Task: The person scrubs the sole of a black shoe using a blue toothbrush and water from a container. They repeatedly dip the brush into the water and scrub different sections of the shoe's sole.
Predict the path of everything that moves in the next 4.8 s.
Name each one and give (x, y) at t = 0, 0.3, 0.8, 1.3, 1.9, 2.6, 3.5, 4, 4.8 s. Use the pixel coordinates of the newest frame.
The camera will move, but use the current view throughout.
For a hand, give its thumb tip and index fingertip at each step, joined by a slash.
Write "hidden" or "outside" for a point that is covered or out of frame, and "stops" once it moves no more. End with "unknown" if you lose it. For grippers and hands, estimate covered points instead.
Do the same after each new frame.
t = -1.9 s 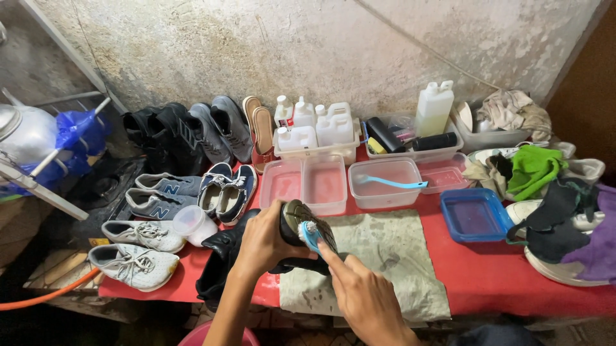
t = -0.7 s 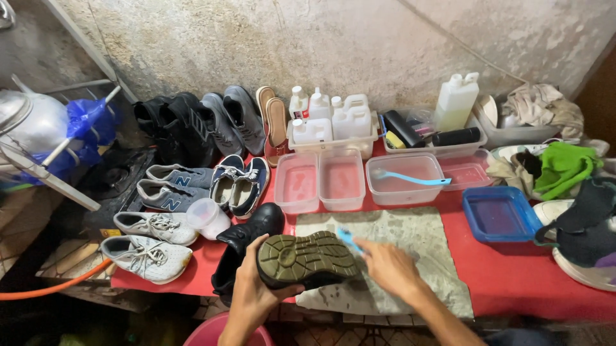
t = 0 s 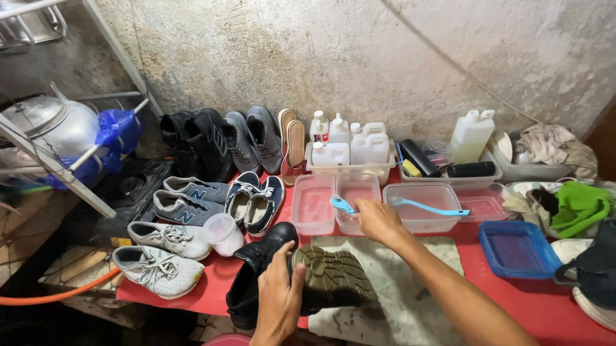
black shoe with olive sole: (332, 279) (333, 264) (342, 259) (348, 265) (334, 278) (342, 281) (349, 285) (346, 263) (348, 256)
blue toothbrush: (344, 206) (332, 230) (340, 244) (372, 276) (365, 293) (353, 277) (364, 206) (337, 208) (362, 260)
left hand: (302, 266)/(296, 244) (308, 221)/(313, 213) (316, 224)/(331, 219) (313, 243)/(327, 231) (291, 266)/(301, 250) (306, 274)/(313, 254) (327, 285)/(323, 261) (313, 230)/(316, 218) (321, 221)/(329, 222)
right hand: (357, 215)/(362, 218) (351, 255)/(335, 231) (357, 273)/(345, 245) (385, 302)/(374, 277) (378, 317)/(367, 290) (370, 304)/(357, 278) (374, 211)/(371, 212) (353, 225)/(345, 208) (379, 287)/(364, 257)

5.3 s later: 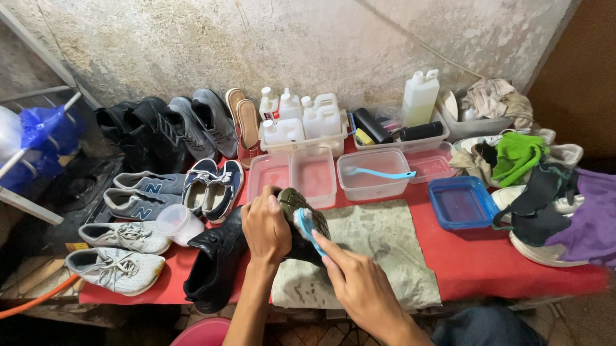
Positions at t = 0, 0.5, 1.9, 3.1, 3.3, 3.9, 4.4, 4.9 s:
black shoe with olive sole: (301, 228) (306, 230) (293, 247) (284, 248) (282, 241) (288, 244) (284, 254) (286, 256)
blue toothbrush: (309, 230) (316, 228) (312, 254) (294, 190) (292, 221) (311, 255) (331, 250) (328, 252)
left hand: (273, 199)/(284, 199) (278, 202)/(292, 203) (250, 246)/(260, 223) (245, 236)/(248, 220) (251, 225)/(255, 212) (246, 228)/(252, 214) (238, 250)/(246, 232) (245, 253)/(254, 232)
right hand: (325, 257)/(312, 229) (332, 253)/(319, 226) (328, 278)/(318, 253) (316, 204)/(300, 190) (310, 246)/(297, 223) (327, 276)/(315, 251) (339, 263)/(333, 248) (337, 269)/(328, 251)

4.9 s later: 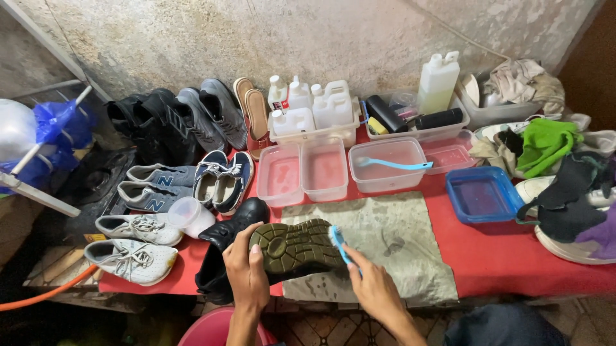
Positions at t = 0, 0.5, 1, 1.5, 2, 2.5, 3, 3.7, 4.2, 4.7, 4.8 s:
black shoe with olive sole: (296, 249) (300, 244) (296, 245) (301, 255) (293, 238) (300, 231) (310, 232) (314, 225) (318, 222) stops
blue toothbrush: (340, 244) (344, 250) (347, 260) (329, 172) (303, 172) (332, 221) (339, 223) (316, 193) (324, 201) (328, 196) (332, 218)
left hand: (254, 246)/(264, 224) (263, 237)/(273, 216) (250, 240)/(260, 221) (265, 259)/(263, 236) (251, 221)/(254, 203) (255, 207)/(265, 200) (276, 206)/(286, 196) (287, 194)/(294, 185) (293, 194)/(301, 186) stops
right hand: (349, 262)/(340, 243) (355, 264)/(346, 247) (355, 275)/(347, 258) (341, 172)/(339, 176) (320, 182)/(317, 178) (343, 240)/(336, 223) (347, 242)/(340, 224) (332, 221)/(319, 202) (339, 233)/(330, 208) (341, 228)/(332, 203) (346, 246)/(335, 219)

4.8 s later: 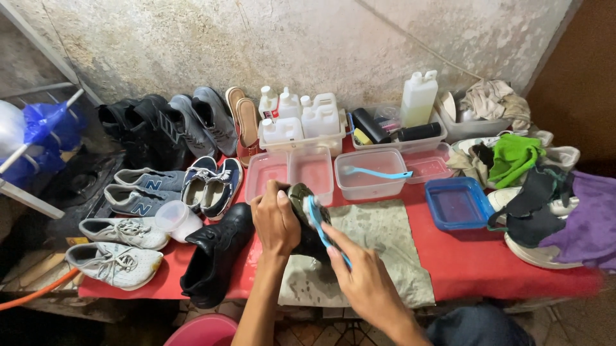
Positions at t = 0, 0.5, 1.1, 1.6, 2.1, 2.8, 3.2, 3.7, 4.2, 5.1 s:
black shoe with olive sole: (307, 227) (314, 226) (287, 243) (281, 254) (272, 265) (282, 235) (292, 227) (298, 225) (292, 233) (280, 273)
blue toothbrush: (317, 221) (321, 221) (325, 247) (273, 265) (313, 190) (274, 186) (303, 204) (297, 196) (294, 218) (301, 276)
left hand: (281, 194)/(292, 191) (288, 194)/(300, 190) (241, 229)/(250, 219) (224, 264)/(236, 235) (256, 284)/(223, 258) (261, 216)/(250, 199) (265, 200)/(270, 189) (270, 194)/(280, 185) (266, 210)/(271, 195) (283, 301)/(236, 268)
right hand: (329, 247)/(320, 222) (335, 251)/(326, 221) (337, 267)/(329, 248) (294, 293)/(282, 266) (327, 204)/(327, 200) (297, 200)/(285, 190) (321, 228)/(309, 211) (321, 224)/(306, 200) (314, 248)/(302, 223) (324, 304)/(314, 277)

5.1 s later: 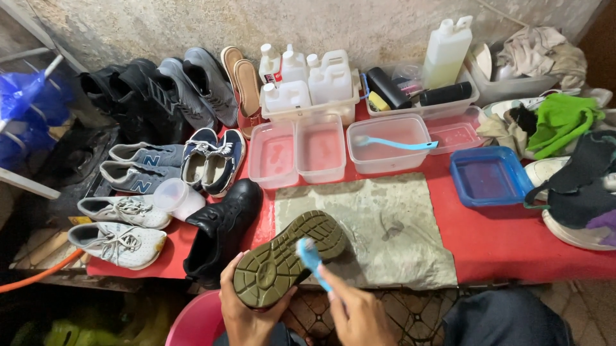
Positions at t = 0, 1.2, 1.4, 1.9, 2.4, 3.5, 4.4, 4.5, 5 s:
black shoe with olive sole: (289, 259) (293, 257) (293, 255) (288, 257) (284, 241) (298, 213) (301, 212) (301, 208) (306, 211)
blue toothbrush: (312, 260) (318, 255) (307, 226) (324, 168) (317, 144) (339, 208) (301, 188) (310, 205) (314, 190)
left hand: (292, 290)/(239, 256) (297, 284)/(250, 246) (298, 284)/(250, 247) (298, 287)/(240, 250) (280, 250)/(239, 220) (245, 186)/(260, 176) (265, 176)/(270, 148) (264, 180)/(270, 148) (285, 189)/(278, 155)
right hand: (338, 290)/(326, 261) (341, 285)/(325, 255) (330, 254)/(316, 229) (346, 187)/(343, 183) (344, 155)/(333, 155) (350, 228)/(342, 212) (327, 229)/(313, 200) (335, 242)/(320, 211) (342, 233)/(327, 204)

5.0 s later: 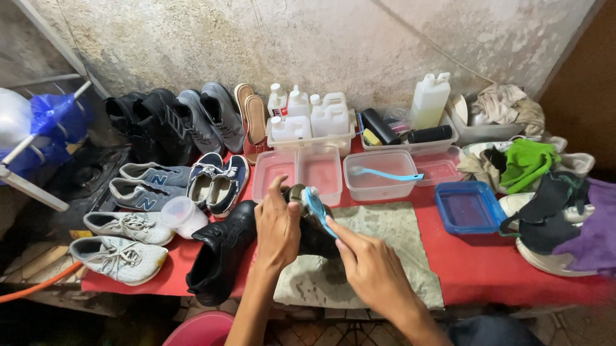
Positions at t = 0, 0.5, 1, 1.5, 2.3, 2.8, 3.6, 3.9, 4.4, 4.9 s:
black shoe with olive sole: (311, 227) (290, 256) (286, 267) (288, 279) (290, 272) (285, 260) (289, 271) (292, 266) (296, 267) (291, 271)
blue toothbrush: (318, 210) (290, 260) (300, 276) (347, 262) (314, 176) (329, 230) (330, 239) (337, 242) (311, 250) (319, 244)
left hand: (295, 206)/(287, 179) (291, 283)/(238, 235) (290, 294)/(240, 257) (253, 302)/(243, 275) (275, 296)/(250, 270) (285, 290)/(246, 250) (286, 302)/(249, 261) (289, 302)/(254, 259) (292, 299)/(260, 257) (290, 305)/(257, 264)
right hand: (340, 248)/(328, 223) (315, 292)/(302, 265) (320, 309)/(313, 282) (358, 284)/(349, 270) (336, 186)/(327, 183) (342, 248)/(334, 233) (344, 259)/(336, 243) (347, 265)/(341, 244) (334, 274)/(322, 250) (335, 268)/(326, 246)

